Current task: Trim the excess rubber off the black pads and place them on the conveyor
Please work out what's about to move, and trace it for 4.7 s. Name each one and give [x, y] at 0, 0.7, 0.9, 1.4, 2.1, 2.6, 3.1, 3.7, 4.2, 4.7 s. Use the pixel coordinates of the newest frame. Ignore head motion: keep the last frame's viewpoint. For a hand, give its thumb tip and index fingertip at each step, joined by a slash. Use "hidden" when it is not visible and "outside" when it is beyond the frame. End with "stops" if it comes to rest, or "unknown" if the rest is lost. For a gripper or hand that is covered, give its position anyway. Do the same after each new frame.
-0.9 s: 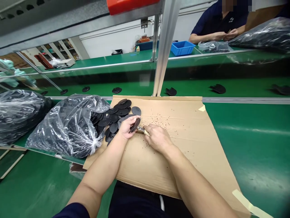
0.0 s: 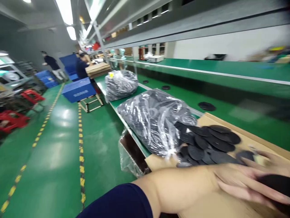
black curved pad with tab: hidden [272, 181] [283, 195] [276, 196] outside outside [284, 206] [263, 191] outside outside
flat black oval pad: [245, 157] outside outside [266, 195] [270, 204] [271, 203] [261, 196] [248, 183] [274, 199] [277, 192]

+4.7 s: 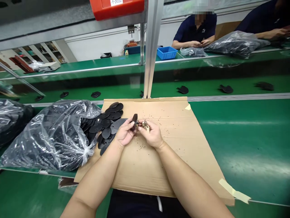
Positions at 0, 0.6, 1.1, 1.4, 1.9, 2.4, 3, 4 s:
small cutting pliers: [146, 125] [158, 117] [153, 121] [153, 121] [149, 120] [139, 127] [139, 126] [143, 124]
black curved pad with tab: [135, 121] [130, 103] [142, 93] [136, 94] [113, 94] stops
flat black oval pad: [135, 121] [130, 103] [142, 93] [136, 94] [113, 94] stops
black curved pad with tab: [142, 94] [142, 94] [137, 104] [133, 110] [127, 121] [126, 122] [128, 123] [127, 121]
left hand: [135, 123]/[135, 117] [128, 104]/[125, 100] [139, 93]/[135, 88] unknown
right hand: [139, 127]/[138, 122] [151, 117]/[151, 115] [148, 120]/[149, 116] [148, 120]/[148, 115] [145, 122]/[144, 118] [138, 128]/[138, 122] [139, 127]/[138, 122] [142, 125]/[140, 125]

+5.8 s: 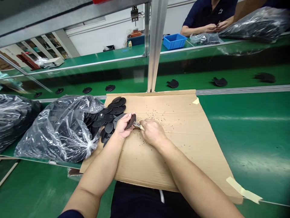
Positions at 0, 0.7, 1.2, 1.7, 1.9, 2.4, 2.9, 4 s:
small cutting pliers: [139, 125] [142, 117] [143, 109] [148, 114] [147, 115] [150, 111] [152, 111] [151, 117]
black curved pad with tab: [131, 121] [115, 107] [114, 111] [128, 117] [129, 117] [134, 121] [132, 116] [129, 111]
flat black oval pad: hidden [130, 118] [136, 115] [137, 116] [137, 116] [139, 121] [133, 116] [129, 111]
left hand: [133, 114]/[134, 114] [117, 107]/[117, 108] [124, 110]/[122, 110] [137, 116]/[137, 112] [138, 117]/[137, 112] [143, 121]/[142, 119] [136, 114]/[136, 113] [131, 108]/[127, 103]
right hand: [143, 128]/[142, 127] [140, 120]/[141, 119] [136, 114]/[138, 112] [140, 115]/[141, 113] [141, 114]/[142, 111] [145, 110]/[148, 120] [145, 112]/[143, 111] [145, 115]/[145, 112]

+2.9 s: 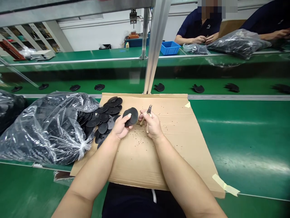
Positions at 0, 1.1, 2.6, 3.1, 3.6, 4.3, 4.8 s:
small cutting pliers: [149, 112] [148, 118] [159, 114] [146, 115] [143, 117] [139, 120] [142, 118]
black curved pad with tab: [130, 116] [126, 111] hidden [114, 89] stops
flat black oval pad: [130, 116] [126, 111] hidden [114, 89] stops
black curved pad with tab: [159, 87] [159, 87] [139, 82] [136, 115] [126, 116] [124, 118] [127, 116]
left hand: [132, 115]/[133, 114] [128, 108]/[123, 103] [134, 85]/[131, 80] [135, 116]/[130, 109] [126, 110]/[125, 110] [126, 110]/[125, 111] [128, 110]/[126, 111]
right hand: [142, 113]/[140, 112] [142, 116]/[141, 113] [154, 111]/[155, 109] [139, 116]/[139, 117] [139, 118]/[137, 113] [138, 121]/[135, 116] [139, 119]/[136, 117]

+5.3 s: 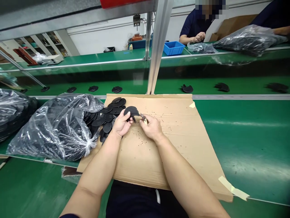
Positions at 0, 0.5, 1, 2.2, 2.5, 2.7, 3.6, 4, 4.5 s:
small cutting pliers: [145, 119] [139, 125] [136, 126] [129, 115] [129, 116] [129, 117] [154, 116] [155, 116] [151, 117]
black curved pad with tab: [131, 113] [128, 119] [130, 120] [115, 114] [114, 116] [116, 114] [126, 110] [133, 114] [131, 114]
flat black oval pad: hidden hidden hidden hidden hidden hidden [145, 115] [145, 115] [139, 114]
left hand: [131, 113]/[128, 110] [131, 112]/[132, 113] [133, 113]/[134, 114] [116, 110]/[119, 105] [115, 110]/[119, 106] [116, 108]/[118, 104] [130, 110]/[130, 110] [140, 117]/[137, 110] [138, 116]/[135, 111]
right hand: [141, 120]/[139, 116] [138, 127]/[135, 125] [139, 128]/[136, 126] [126, 117]/[124, 112] [127, 119]/[125, 116] [127, 120]/[125, 118] [146, 113]/[151, 108] [149, 113]/[151, 110] [143, 116]/[144, 116]

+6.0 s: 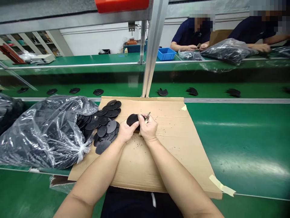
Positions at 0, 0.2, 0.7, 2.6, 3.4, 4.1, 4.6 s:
small cutting pliers: [147, 118] [147, 117] [142, 123] [153, 120] [140, 122] [135, 125] [133, 127]
black curved pad with tab: [132, 121] [131, 120] [130, 119] [114, 91] stops
flat black oval pad: [134, 121] [133, 121] [130, 119] [114, 91] stops
black curved pad with tab: [162, 92] [162, 92] [162, 92] hidden [122, 123] [120, 122] [120, 122]
left hand: [139, 122]/[137, 117] [139, 122]/[136, 116] [131, 119]/[134, 119] unknown
right hand: [140, 115]/[141, 116] [139, 115]/[140, 115] [135, 123]/[134, 121] [146, 117]/[149, 115] [135, 123]/[134, 115] [133, 127]/[131, 119] [133, 128]/[130, 121]

